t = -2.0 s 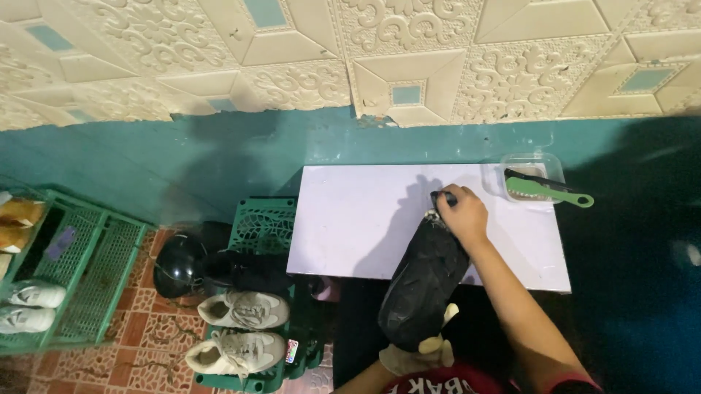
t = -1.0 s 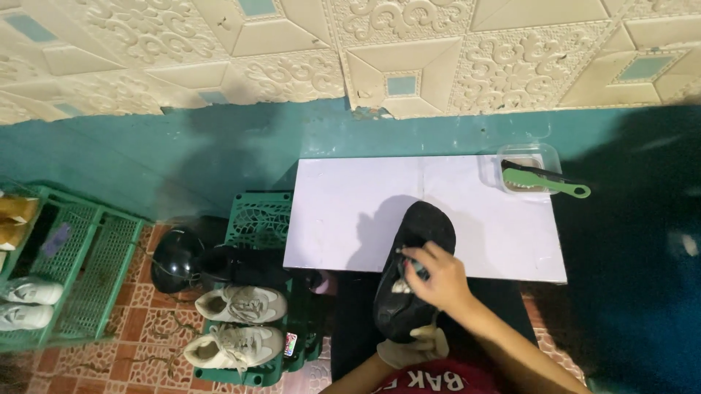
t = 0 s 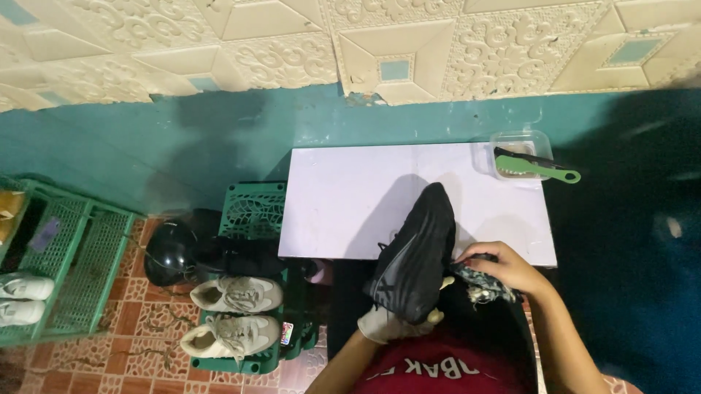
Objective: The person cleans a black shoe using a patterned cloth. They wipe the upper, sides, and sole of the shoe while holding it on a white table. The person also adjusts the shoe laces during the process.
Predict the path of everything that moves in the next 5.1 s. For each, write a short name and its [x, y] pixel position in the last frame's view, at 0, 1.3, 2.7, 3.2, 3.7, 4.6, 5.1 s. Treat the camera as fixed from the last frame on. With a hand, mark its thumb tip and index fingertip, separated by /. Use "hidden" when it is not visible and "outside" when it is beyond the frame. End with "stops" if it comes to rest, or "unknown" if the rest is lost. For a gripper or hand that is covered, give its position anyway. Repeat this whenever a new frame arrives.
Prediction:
black lace-up shoe: [417, 254] [417, 212] [414, 225] stops
dark patterned cloth: [482, 280] [427, 250] [445, 256] [417, 269] [392, 258] [406, 313] [395, 288]
left hand: [413, 292]/[399, 265] [431, 272]/[416, 287] [434, 284]/[398, 234] [410, 264]/[391, 237] [340, 248]/[394, 246] [400, 329]/[378, 250] [371, 278]/[374, 250]
right hand: [463, 264]/[454, 262] [429, 237]/[421, 230] [493, 215]/[432, 211] [422, 265]/[423, 230] [404, 303]/[385, 295] [413, 331]/[389, 294] [406, 307]/[398, 267]

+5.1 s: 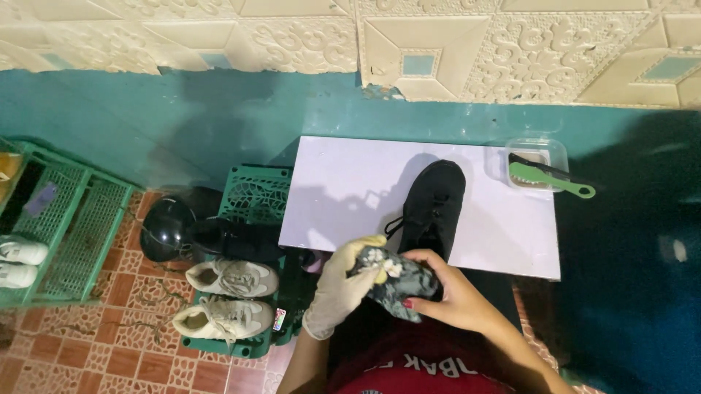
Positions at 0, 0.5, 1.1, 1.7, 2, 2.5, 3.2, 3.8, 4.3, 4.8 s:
black lace-up shoe: [432, 217] [432, 217] [432, 217] [431, 234] stops
dark patterned cloth: [398, 281] [322, 150] [315, 151] stops
left hand: [373, 269]/[379, 241] [301, 141]/[292, 131] [409, 243]/[407, 199] [376, 229]/[371, 207] [406, 233]/[407, 207] [408, 233]/[408, 235] [434, 216]/[442, 208] [439, 226]/[444, 209] [432, 210]/[441, 214] [430, 215]/[442, 209]
right hand: [407, 302]/[402, 260] [438, 277]/[425, 265] [436, 233]/[437, 227] [582, 228]/[569, 238] [507, 246]/[533, 219] [471, 243]/[466, 238] [456, 232]/[449, 225] [427, 230]/[421, 222] [439, 223]/[437, 215] [432, 232]/[433, 229]

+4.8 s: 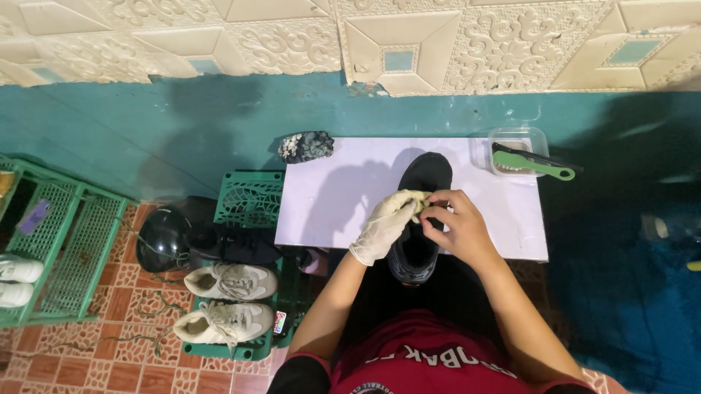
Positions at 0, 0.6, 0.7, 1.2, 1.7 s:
left hand: [420, 201]/[430, 195] [412, 210]/[415, 200] [409, 211]/[411, 200] [401, 209]/[398, 202] [405, 205]/[403, 206]
right hand: [423, 217]/[423, 215] [419, 202]/[414, 202] [420, 204]/[417, 202] [436, 205]/[435, 195] [414, 223]/[416, 209]

